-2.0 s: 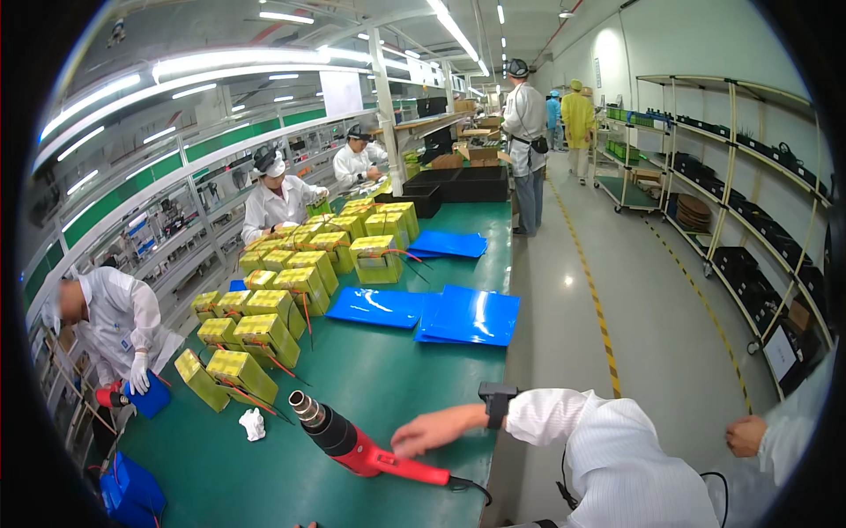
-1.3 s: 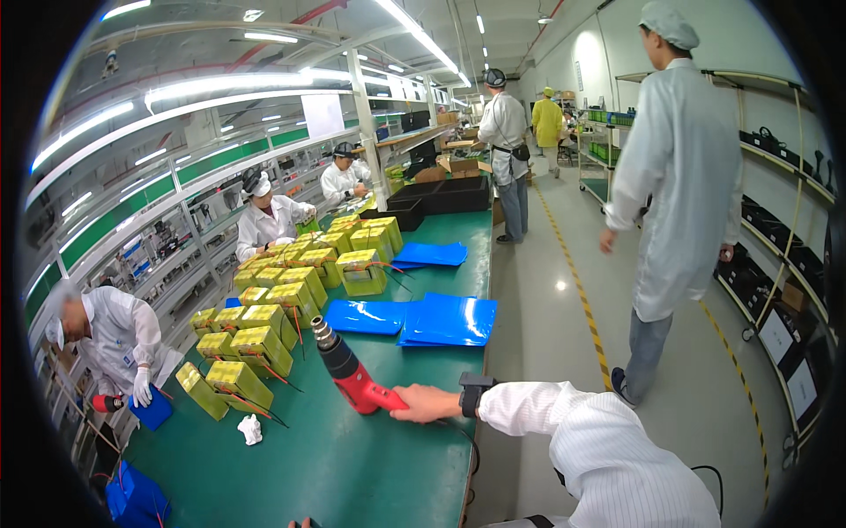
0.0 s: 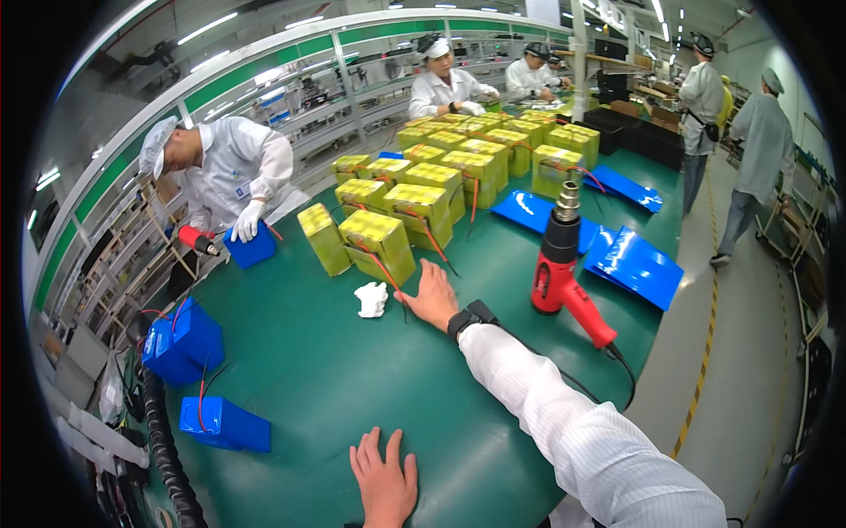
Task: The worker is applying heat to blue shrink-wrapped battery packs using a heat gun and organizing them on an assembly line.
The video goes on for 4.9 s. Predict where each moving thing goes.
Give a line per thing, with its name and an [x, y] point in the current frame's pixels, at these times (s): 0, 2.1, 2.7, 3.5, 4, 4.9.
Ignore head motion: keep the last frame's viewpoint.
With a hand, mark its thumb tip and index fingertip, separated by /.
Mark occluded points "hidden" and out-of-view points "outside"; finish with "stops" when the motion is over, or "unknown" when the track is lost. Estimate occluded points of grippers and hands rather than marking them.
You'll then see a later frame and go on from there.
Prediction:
yellow battery pack: [378, 246] [378, 246] [378, 246] [395, 346] [415, 366] [419, 483]
blue shrink-wrap sleeve: [531, 214] [531, 214] [537, 217] [529, 425] [561, 381] [554, 396]
left hand: [408, 462]/[395, 436] [393, 454]/[374, 429] [393, 453]/[376, 428] [383, 391]/[350, 345] [402, 414]/[382, 347] [444, 523]/[372, 483]
right hand: [397, 293]/[420, 259] [553, 260]/[565, 244] [568, 227]/[568, 230] [613, 463]/[618, 458] [565, 439]/[574, 428] [474, 507]/[473, 415]

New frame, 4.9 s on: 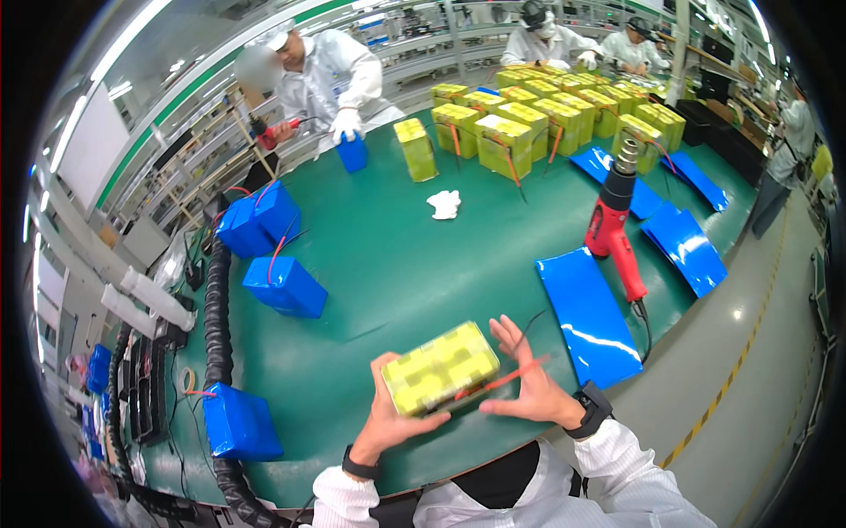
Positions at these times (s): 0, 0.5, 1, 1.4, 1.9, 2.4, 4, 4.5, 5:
yellow battery pack: [440, 370] [419, 410] [423, 385] [429, 376] [434, 380] [408, 386] stops
blue shrink-wrap sleeve: [588, 317] [588, 317] [588, 317] [588, 317] [588, 317] [588, 317] [482, 330] [475, 327] [515, 274]
left hand: [447, 416]/[401, 356] [425, 428]/[383, 387] [391, 354]/[394, 344] [395, 341]/[395, 337] [401, 344]/[399, 339] [371, 365]/[362, 352] [445, 382]/[394, 323] [415, 386]/[392, 337] [478, 320]/[458, 280]
right hand: [478, 404]/[506, 317] [435, 430]/[443, 355] [437, 355]/[438, 320] [433, 315]/[432, 309] [442, 302]/[462, 313] [539, 367]/[557, 330] [476, 384]/[515, 377] unknown

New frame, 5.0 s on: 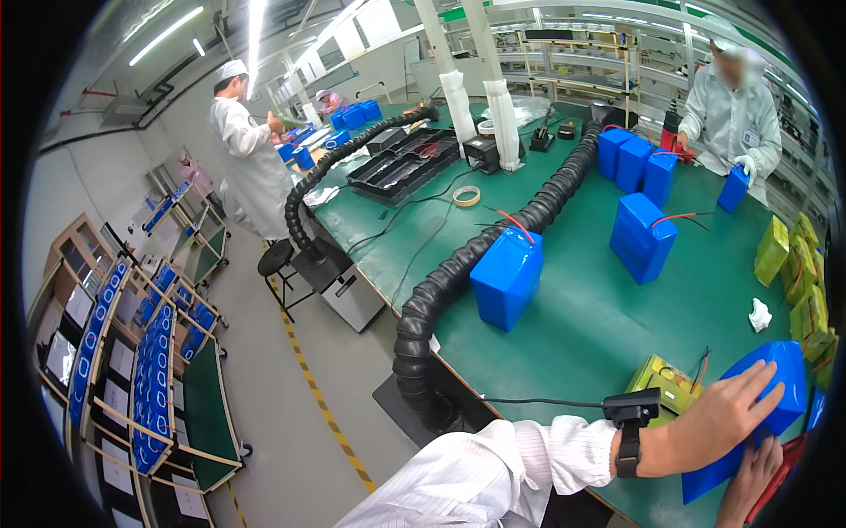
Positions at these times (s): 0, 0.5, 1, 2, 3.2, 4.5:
blue shrink-wrap sleeve: [753, 416] [763, 443] [746, 401] [747, 396] [717, 399] [725, 399]
blue wrapped battery pack: [508, 277] [508, 277] [508, 277] [508, 277] [504, 278] [523, 322]
left hand: [747, 420]/[769, 384] [731, 463]/[762, 424] [702, 379]/[696, 378] [726, 364]/[736, 365] [501, 309]/[463, 267] [535, 383]/[524, 348]
right hand: [753, 448]/[761, 432] [749, 470]/[752, 455] [764, 422]/[752, 403] [738, 389]/[726, 379] [710, 366]/[697, 365] [709, 371]/[699, 364]

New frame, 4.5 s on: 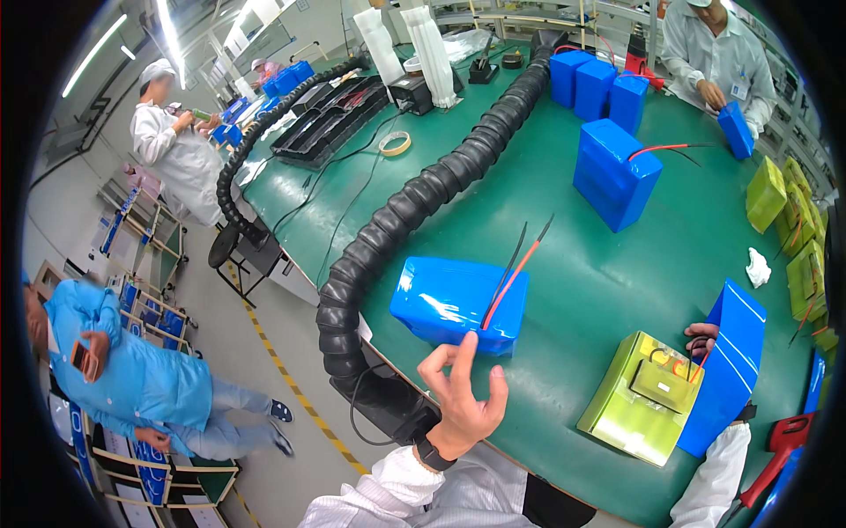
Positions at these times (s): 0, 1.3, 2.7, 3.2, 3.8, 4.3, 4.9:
left hand: [493, 371]/[469, 334] [499, 372]/[466, 333] [510, 375]/[472, 329] [510, 372]/[470, 325] [485, 368]/[460, 323] [481, 367]/[459, 324] [466, 365]/[457, 324]

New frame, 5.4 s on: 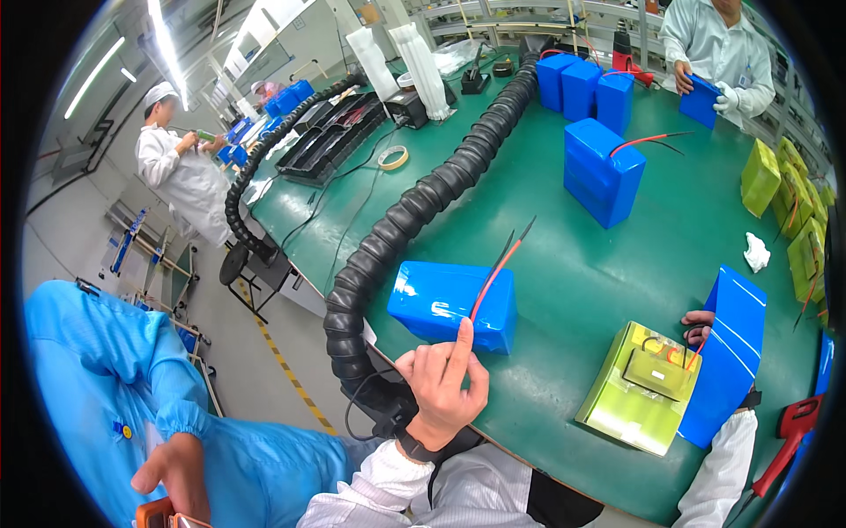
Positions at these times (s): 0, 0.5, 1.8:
blue wrapped battery pack: [453, 306] [465, 306] [510, 211]
left hand: [467, 358]/[466, 319] [457, 340]/[439, 276] [539, 237]/[527, 187]

